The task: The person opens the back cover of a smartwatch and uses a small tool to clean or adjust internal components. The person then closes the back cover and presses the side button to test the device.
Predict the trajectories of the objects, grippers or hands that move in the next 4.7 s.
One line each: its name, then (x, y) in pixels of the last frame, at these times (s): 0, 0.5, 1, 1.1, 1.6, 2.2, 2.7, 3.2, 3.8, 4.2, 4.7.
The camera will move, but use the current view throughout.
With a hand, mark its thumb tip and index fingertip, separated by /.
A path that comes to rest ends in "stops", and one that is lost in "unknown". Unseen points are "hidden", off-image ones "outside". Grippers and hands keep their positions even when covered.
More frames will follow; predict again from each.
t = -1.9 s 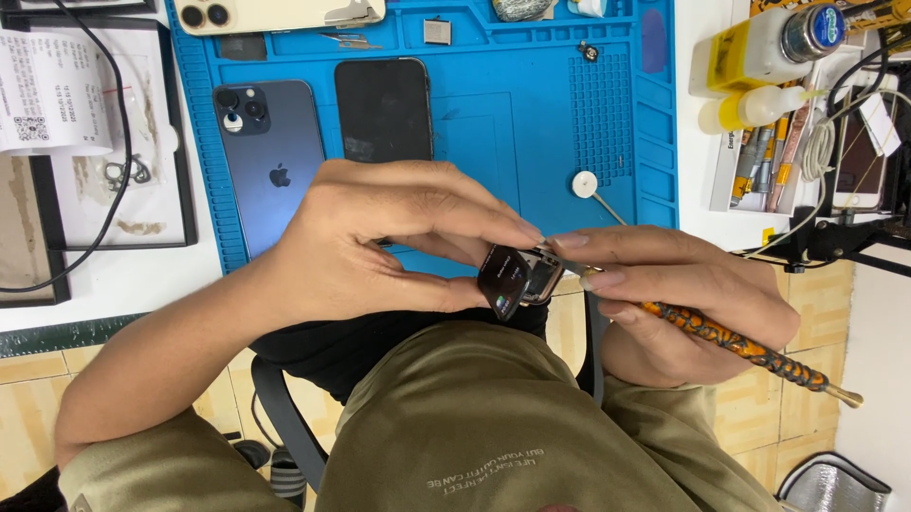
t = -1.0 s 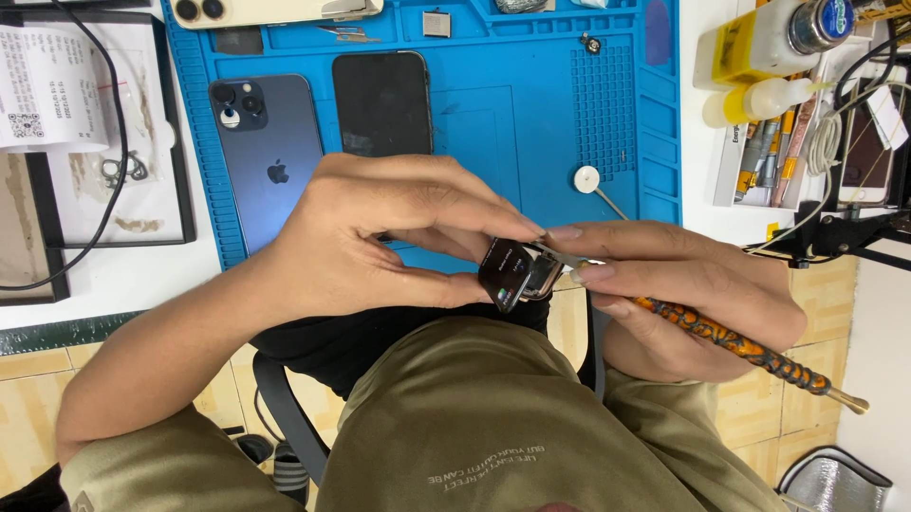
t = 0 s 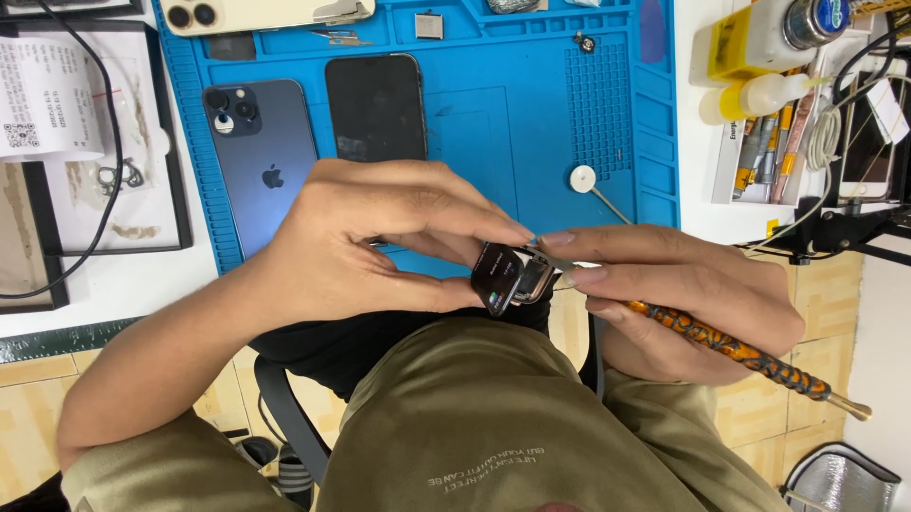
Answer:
smartwatch with loose black screen: (512, 277) (517, 282) (515, 283) (512, 280) (512, 284) (506, 277) (505, 278) (520, 211) (530, 205) (507, 193) (491, 187)
orange and black patterned precision knife: (719, 341) (733, 345) (735, 349) (716, 350) (732, 353) (757, 337) (725, 347) (821, 268) (643, 323) (642, 318) (621, 303)
left hand: (486, 304)/(514, 236) (488, 304)/(518, 243) (485, 306)/(515, 245) (487, 303)/(515, 242) (486, 305)/(512, 244) (478, 300)/(499, 234) (481, 302)/(500, 238) (496, 241)/(516, 174) (516, 223)/(542, 184) (496, 215)/(512, 175) (483, 210)/(513, 156)
right hand: (593, 318)/(580, 281) (599, 323)/(589, 282) (610, 328)/(583, 292) (638, 336)/(575, 293) (609, 335)/(574, 297) (648, 320)/(634, 287) (602, 318)/(591, 281) (730, 230)/(684, 208) (593, 301)/(594, 285) (589, 291)/(585, 273) (562, 281)/(558, 256)

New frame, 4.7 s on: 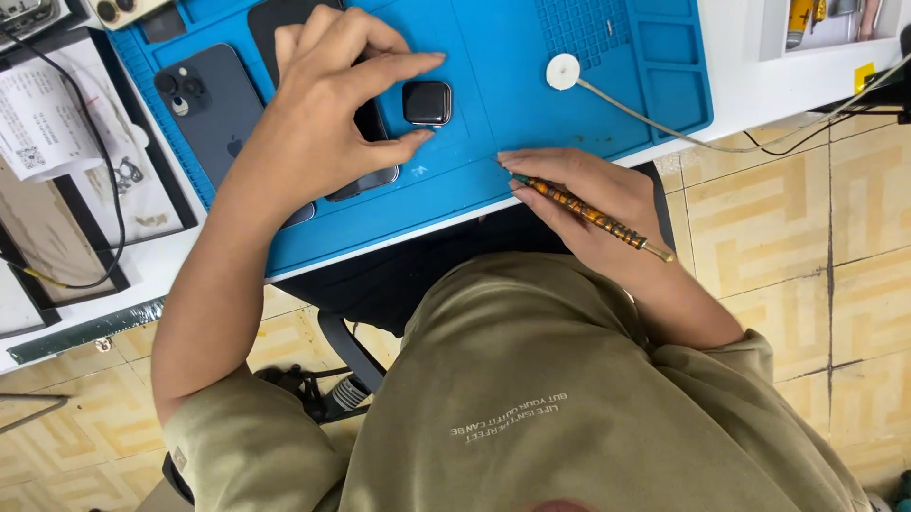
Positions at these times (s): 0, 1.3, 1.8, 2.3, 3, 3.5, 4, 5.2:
smartwatch with loose black screen: (427, 102) (389, 100) (387, 104) (389, 105) (393, 106) (392, 106) (403, 109) (401, 110)
orange and black patterned precision knife: (587, 212) (525, 90) (507, 77) (495, 66) (490, 73) (482, 79) (473, 98) (489, 75)
left hand: (431, 131)/(436, 58) (386, 119)/(388, 87) (380, 115)/(390, 80) (382, 124)/(385, 89) (379, 131)/(395, 93) (375, 126)/(383, 94) (396, 114)/(377, 96) (385, 116)/(372, 102)
right hand: (515, 196)/(504, 168) (468, 104)/(458, 69) (445, 110)/(450, 97) (429, 108)/(431, 94) (426, 115)/(428, 98) (416, 117)/(416, 106) (407, 119)/(407, 109) (423, 116)/(424, 99)

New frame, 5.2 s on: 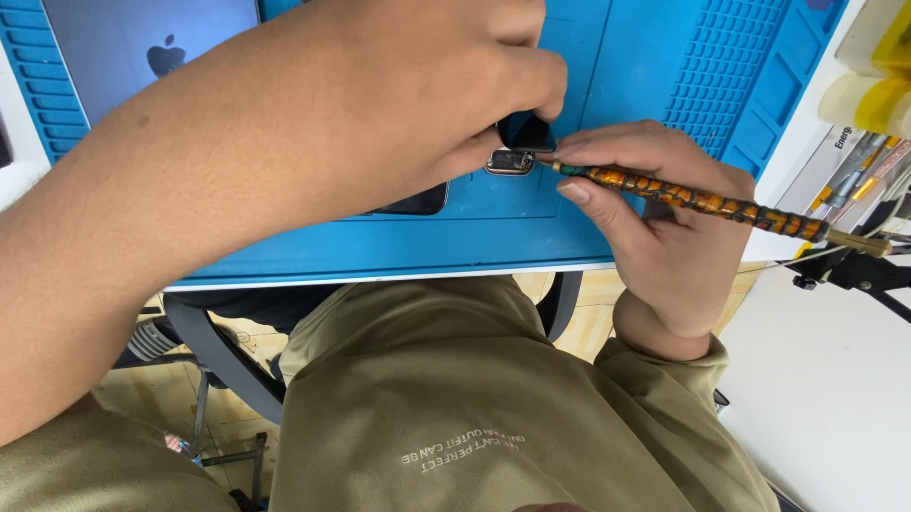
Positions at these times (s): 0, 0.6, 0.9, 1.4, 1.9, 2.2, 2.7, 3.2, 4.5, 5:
smartwatch with loose black screen: (518, 145) (521, 145) (523, 147) (523, 146) (542, 138) (580, 130) (589, 129) (576, 136) (574, 101) (576, 99)
orange and black patterned precision knife: (709, 202) (685, 230) (679, 237) (626, 280) (622, 291) (628, 296) (648, 293) (662, 286) (730, 266) (718, 260)
left hand: (482, 136)/(480, 112) (490, 144)/(479, 114) (498, 127)/(466, 112) (494, 141)/(470, 109) (518, 114)/(516, 86) (546, 74)/(577, 140) (552, 103)/(578, 127) (552, 125)/(590, 110) (554, 106)/(560, 84) (561, 79)/(569, 63)
right hand: (558, 179)/(570, 157) (547, 187)/(559, 165) (542, 187)/(556, 166) (532, 201)/(552, 185) (546, 205)/(563, 193) (560, 208)/(575, 201) (575, 207)/(594, 192) (583, 202)/(606, 189) (653, 202)/(639, 188) (636, 200)/(627, 188)

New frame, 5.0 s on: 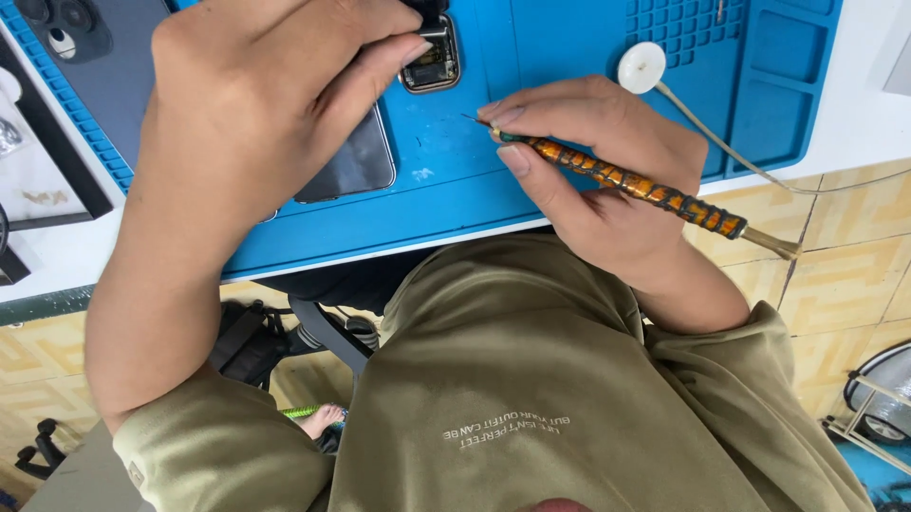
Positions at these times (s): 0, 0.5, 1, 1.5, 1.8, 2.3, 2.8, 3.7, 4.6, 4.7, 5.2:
smartwatch with loose black screen: (430, 51) (430, 49) (440, 59) (464, 71) (458, 70) (472, 64) (495, 87) (477, 49) (400, 74) (398, 75) (384, 80)
orange and black patterned precision knife: (629, 182) (630, 182) (793, 110) (431, 58) (422, 53) (441, 55) (445, 67) (453, 70) (507, 87) (508, 89) (499, 89)
left hand: (408, 36)/(397, 20) (426, 48)/(397, 35) (436, 71)/(414, 54) (453, 90)/(438, 75) (447, 88)/(427, 71) (502, 109)/(464, 58) (497, 86)/(468, 39) (480, 92)/(459, 45) (408, 78)/(378, 32) (404, 71)/(378, 32) (378, 73)/(369, 36)
right hand: (504, 137)/(498, 127) (499, 145)/(495, 129) (675, 119)/(647, 155) (416, 114)/(516, 85) (424, 102)/(497, 79) (461, 105)/(506, 82) (469, 94)/(530, 92) (471, 94)/(521, 82) (434, 91)/(481, 106) (433, 94)/(480, 110) (424, 88)/(470, 109)

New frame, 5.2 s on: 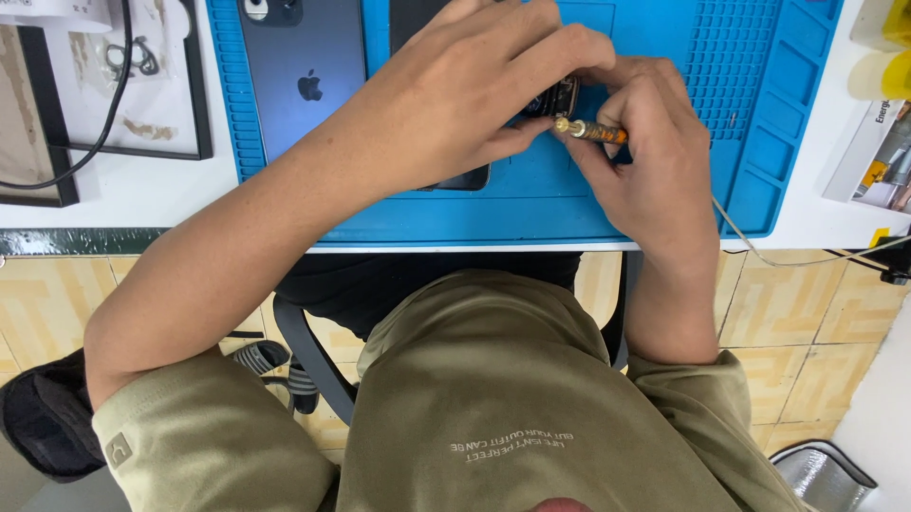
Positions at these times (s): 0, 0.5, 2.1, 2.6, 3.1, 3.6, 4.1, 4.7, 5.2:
smartwatch with loose black screen: (554, 100) (593, 87) hidden hidden (591, 108) (600, 86) (619, 79) (631, 74) (620, 78)
orange and black patterned precision knife: (599, 132) (526, 153) hidden hidden hidden (661, 80) stops
left hand: (549, 95)/(594, 63) (578, 98)/(626, 51) unknown
right hand: (561, 116)/(609, 133) (612, 112)/(638, 123) (680, 198)/(670, 207) (708, 205)/(684, 206) (674, 194)/(602, 148) (686, 157)/(584, 107) (664, 145)/(571, 101) (668, 143)/(573, 99) (666, 145)/(580, 94)

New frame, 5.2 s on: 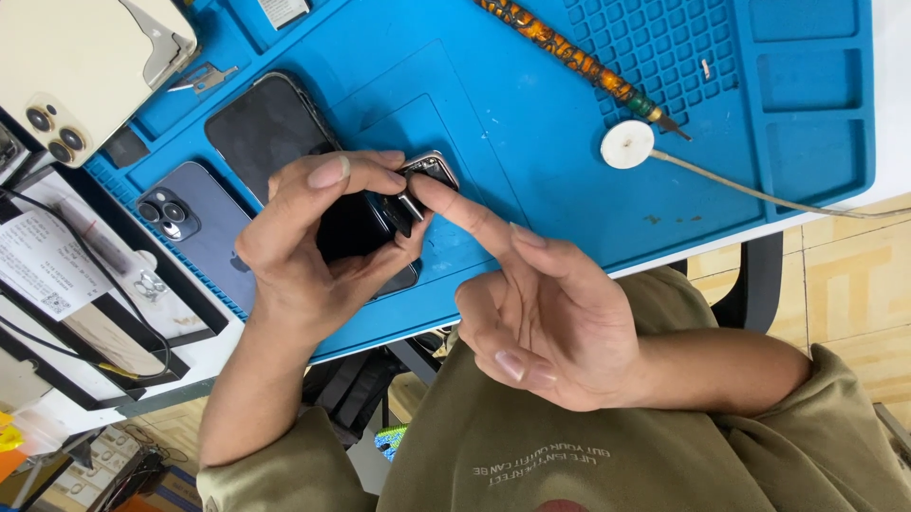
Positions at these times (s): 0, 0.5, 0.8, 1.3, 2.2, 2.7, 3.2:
smartwatch with loose black screen: (420, 186) (420, 191) (421, 193) (416, 208) (386, 243) (383, 251) (380, 256)
left hand: (429, 227)/(337, 167) (429, 227)/(338, 167) (428, 229)/(335, 170) (423, 228)/(327, 173) (410, 248)/(327, 203) (407, 257)/(307, 222) (416, 255)/(345, 224)
right hand: (516, 238)/(421, 187) (487, 265)/(423, 189) (485, 264)/(422, 191) (487, 305)/(470, 266) (395, 279)/(384, 244) (404, 272)/(391, 247) (414, 277)/(399, 250)

